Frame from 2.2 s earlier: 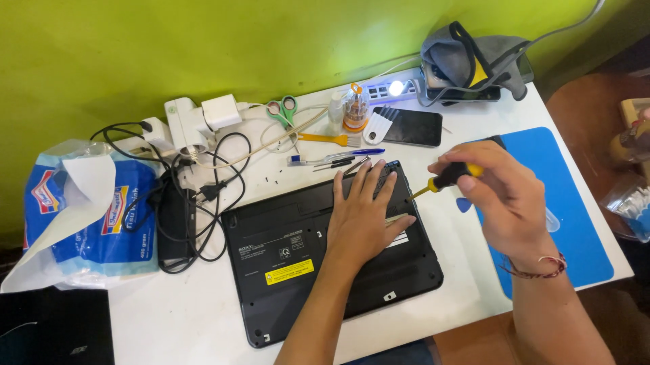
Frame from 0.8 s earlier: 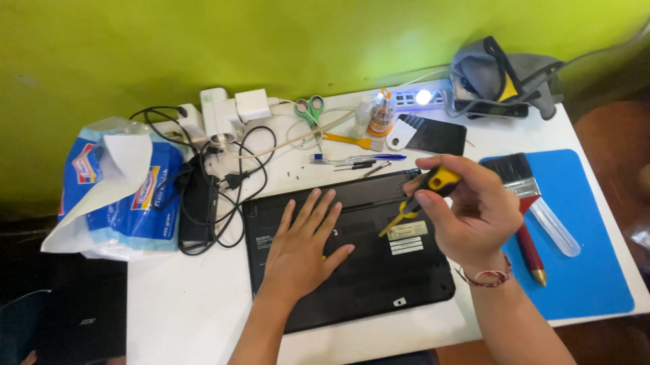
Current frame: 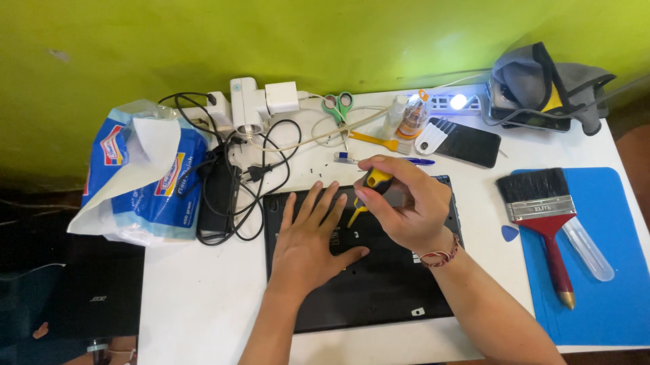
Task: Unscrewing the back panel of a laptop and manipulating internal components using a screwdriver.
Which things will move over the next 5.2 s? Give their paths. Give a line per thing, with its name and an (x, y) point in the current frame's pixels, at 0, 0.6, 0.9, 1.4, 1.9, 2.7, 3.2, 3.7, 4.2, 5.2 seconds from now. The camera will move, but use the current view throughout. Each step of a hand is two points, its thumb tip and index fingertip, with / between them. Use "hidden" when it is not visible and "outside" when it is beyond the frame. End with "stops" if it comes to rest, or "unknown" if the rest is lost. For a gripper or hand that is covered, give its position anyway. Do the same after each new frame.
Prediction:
yellow and black screwdriver: (368, 193) (355, 216) (351, 227) (352, 222) (351, 225) (353, 211) (355, 208) (350, 214) (344, 229) (354, 227)
right hand: (360, 188)/(377, 166) (347, 222)/(352, 204) (363, 219)/(347, 225) (357, 219)/(335, 219) (363, 216)/(347, 231) (364, 208)/(337, 203) (381, 194)/(331, 189) (364, 216)/(345, 195) (336, 234)/(336, 219) (351, 233)/(352, 221)

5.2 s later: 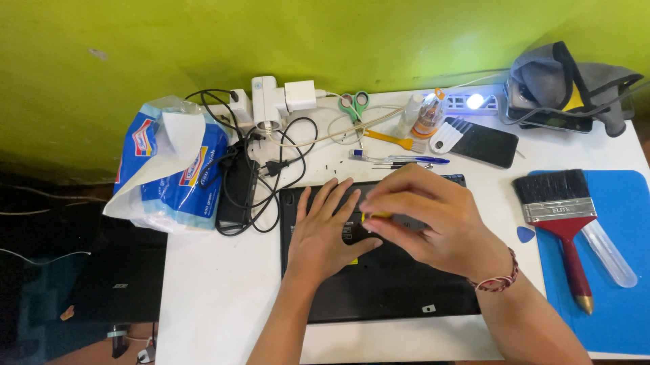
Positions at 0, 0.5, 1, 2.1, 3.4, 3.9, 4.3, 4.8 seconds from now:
left hand: (377, 241)/(357, 190) (376, 242)/(361, 191) (378, 241)/(361, 188) (357, 256)/(343, 217) (358, 255)/(349, 220) (358, 254)/(349, 220) (358, 254)/(349, 220) (346, 272)/(344, 242)
right hand: (367, 222)/(368, 210) (365, 219)/(372, 192) (376, 212)/(363, 199) (366, 217)/(356, 197) (362, 240)/(370, 209) (373, 217)/(359, 203) (360, 220)/(356, 204) (380, 213)/(371, 191)

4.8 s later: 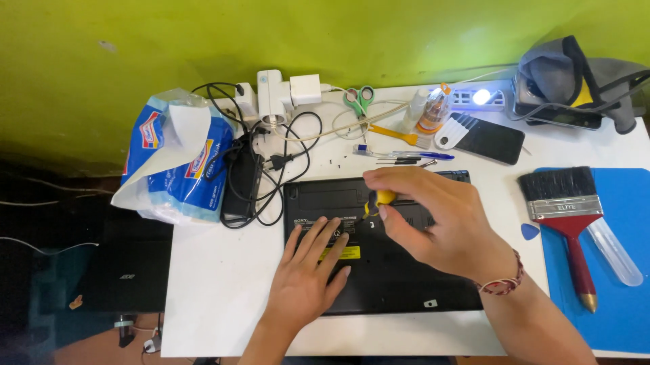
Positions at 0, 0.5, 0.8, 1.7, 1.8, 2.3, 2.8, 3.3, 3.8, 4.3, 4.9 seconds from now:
yellow and black screwdriver: (375, 203) (375, 205) (370, 198) (387, 201) (388, 200) (376, 211) (372, 205) (372, 199) (371, 203) (373, 192) (322, 171)
left hand: (349, 265)/(347, 236) (374, 270)/(356, 222) (375, 269)/(356, 221) (374, 269)/(357, 223) (374, 269)/(357, 223) (375, 268)/(365, 228) (374, 269)/(367, 225) (374, 268)/(367, 226) (375, 267)/(367, 226) (367, 264)/(355, 230) (300, 244)/(280, 208)
right hand: (382, 206)/(374, 184) (368, 209)/(365, 193) (361, 214)/(365, 182) (396, 209)/(391, 187) (396, 208)/(390, 186) (361, 223)/(378, 200) (372, 210)/(366, 192) (373, 211)/(360, 202) (380, 202)/(368, 192) (386, 200)/(389, 172) (338, 169)/(354, 143)

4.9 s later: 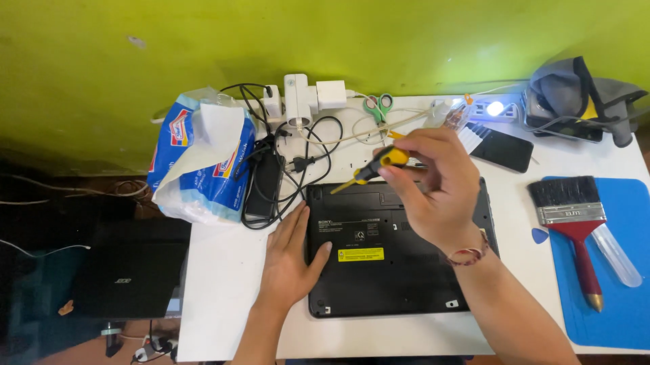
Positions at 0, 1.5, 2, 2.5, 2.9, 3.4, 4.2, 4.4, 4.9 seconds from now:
yellow and black screwdriver: (371, 170) (298, 157) (304, 164) (325, 155) (349, 229) (329, 279) (316, 292) (313, 295) (309, 299)
black Sony laptop: (400, 246) (397, 243) (398, 246) (398, 246) (398, 246) (398, 246) (398, 246) (392, 250) (369, 270)
left hand: (326, 244)/(307, 209) (320, 231)/(306, 199) (320, 232)/(306, 200) (315, 229)/(306, 200) (307, 221)/(307, 201) (306, 219)/(307, 200) (302, 262)/(313, 236) (339, 312)/(317, 253) (348, 323)/(309, 241)
right hand: (387, 169)/(404, 144) (299, 163)/(286, 143) (315, 160)/(291, 145) (338, 150)/(328, 129) (367, 226)/(369, 204) (342, 288)/(341, 275) (317, 306)/(315, 289) (327, 308)/(311, 296) (317, 310)/(309, 295)

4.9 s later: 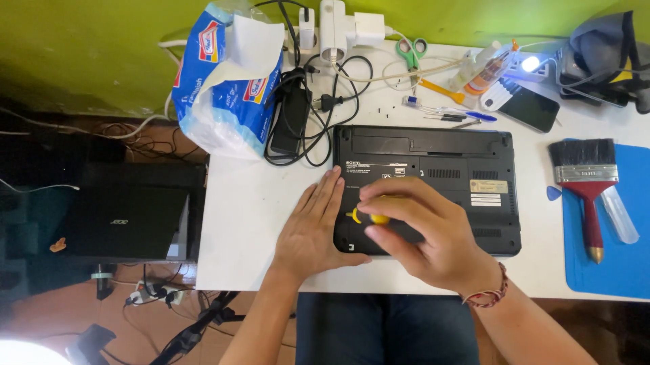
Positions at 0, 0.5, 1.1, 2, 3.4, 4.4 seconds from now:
yellow and black screwdriver: (365, 215) (362, 208) (362, 202) (371, 170) (387, 186) (389, 187)
black Sony laptop: (426, 190) (426, 190) (426, 190) (438, 172) (444, 177) (442, 179)
left hand: (369, 261)/(339, 178) (371, 258)/(340, 177) (372, 257)/(339, 180) (376, 243)/(346, 176) (378, 226)/(357, 165) (375, 220)/(358, 165)
right hand: (371, 225)/(364, 211) (378, 218)/(359, 208) (360, 208)/(364, 195) (376, 174)/(368, 154) (400, 188)/(378, 173) (390, 191)/(388, 175)

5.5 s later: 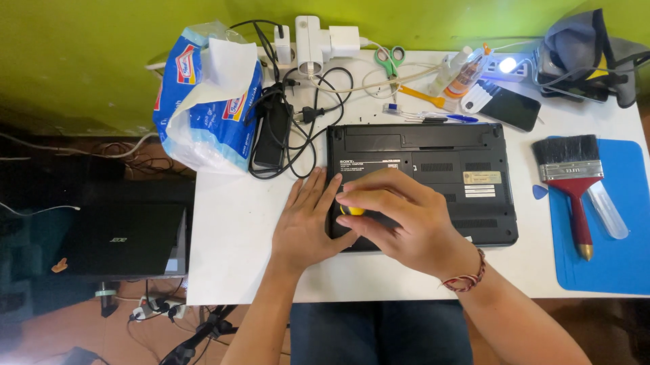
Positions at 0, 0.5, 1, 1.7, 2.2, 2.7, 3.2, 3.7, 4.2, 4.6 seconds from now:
yellow and black screwdriver: (351, 208) (352, 196) (366, 185) (453, 164) (496, 153) (533, 163) (530, 165) (533, 175) (537, 186) hidden
black Sony laptop: (420, 186) (420, 186) (420, 186) (420, 186) (420, 186) (425, 183) (416, 187) (417, 190) (415, 196) (414, 199)
left hand: (358, 224)/(338, 176) (359, 230)/(338, 175) (359, 230)/(337, 176) (357, 224)/(339, 174) (342, 206)/(340, 188) (473, 211)/(474, 189) (473, 198)/(472, 170) (376, 174)/(370, 147) (376, 182)/(374, 157) (373, 179)/(367, 152)
right hand: (343, 218)/(343, 203) (361, 198)/(345, 190) (370, 189)/(366, 166) (512, 135)/(509, 126) (546, 172)/(542, 173) (558, 185)/(561, 194) (536, 188)/(546, 192) (484, 140)/(493, 122) (465, 155)/(476, 135) (467, 134)/(468, 124)

